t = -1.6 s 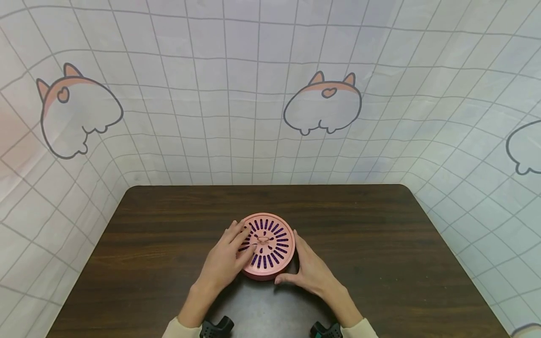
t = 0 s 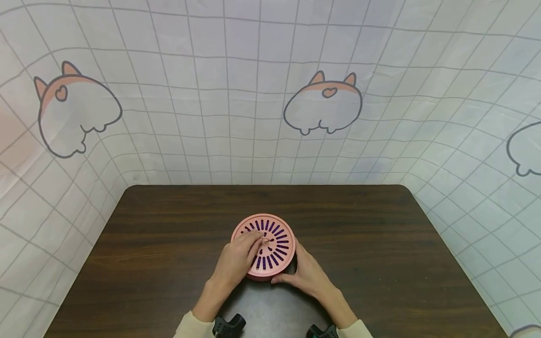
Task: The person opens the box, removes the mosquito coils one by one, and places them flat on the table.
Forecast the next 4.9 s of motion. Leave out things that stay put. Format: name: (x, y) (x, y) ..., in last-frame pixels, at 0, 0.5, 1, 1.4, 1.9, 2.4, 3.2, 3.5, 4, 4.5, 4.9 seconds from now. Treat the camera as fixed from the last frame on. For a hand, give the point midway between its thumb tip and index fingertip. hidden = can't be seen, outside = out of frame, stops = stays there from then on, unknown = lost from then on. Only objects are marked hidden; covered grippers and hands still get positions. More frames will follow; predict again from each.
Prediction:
pink slotted round lid: (263, 244) (263, 244) (254, 237) (242, 234) (226, 231) (207, 228) (193, 227) (190, 228) stops
left hand: (263, 235) (262, 235) (253, 229) (242, 227) (225, 224) (205, 221) (192, 221) (189, 221) stops

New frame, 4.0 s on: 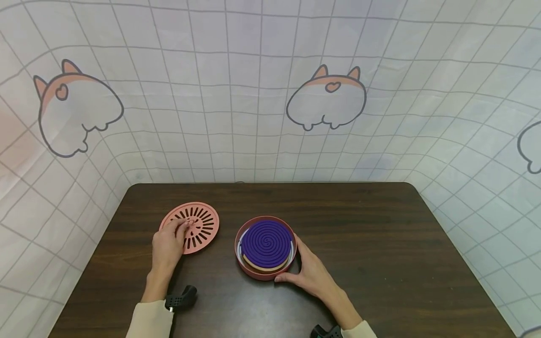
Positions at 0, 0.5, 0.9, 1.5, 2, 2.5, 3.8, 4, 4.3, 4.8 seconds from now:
left hand: (189, 220) (188, 221) (188, 221) (188, 218) (193, 215) (203, 215) (235, 231) (237, 233) stops

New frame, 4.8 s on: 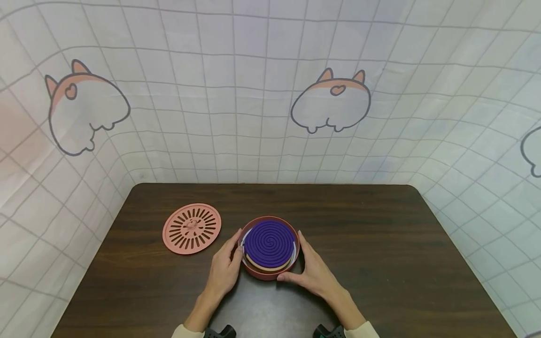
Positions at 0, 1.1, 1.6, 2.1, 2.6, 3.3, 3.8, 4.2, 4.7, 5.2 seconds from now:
right hand: (288, 249) (281, 230) (278, 226) (276, 226) (277, 228) (277, 227) (278, 226) (279, 225) (281, 230) (282, 233)

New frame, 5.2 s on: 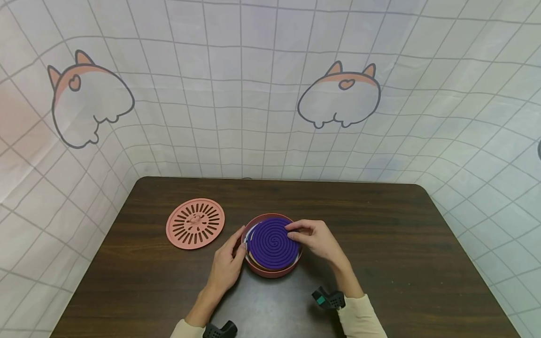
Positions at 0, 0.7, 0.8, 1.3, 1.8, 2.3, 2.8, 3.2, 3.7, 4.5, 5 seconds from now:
purple mosquito coil: (274, 243) (275, 244) (275, 244) (277, 237) (281, 228) (288, 216) (296, 208) (302, 203) (308, 199) (312, 198) (314, 197)
right hand: (286, 231) (288, 234) (288, 234) (290, 228) (295, 221) (302, 212) (309, 206) (314, 202) (318, 199) (321, 197) (321, 195)

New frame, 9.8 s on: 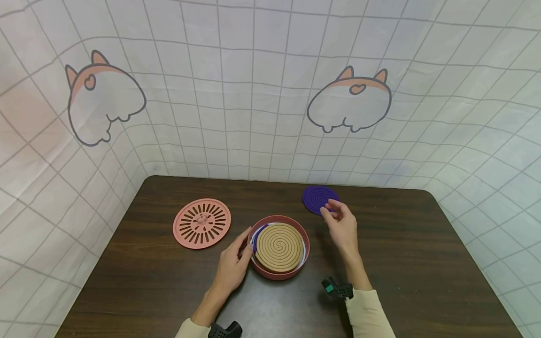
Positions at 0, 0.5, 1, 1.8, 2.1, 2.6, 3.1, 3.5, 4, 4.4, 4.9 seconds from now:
right hand: (322, 203) (319, 204) (313, 206) (303, 212) (300, 214) (296, 217) (293, 221) (291, 223) stops

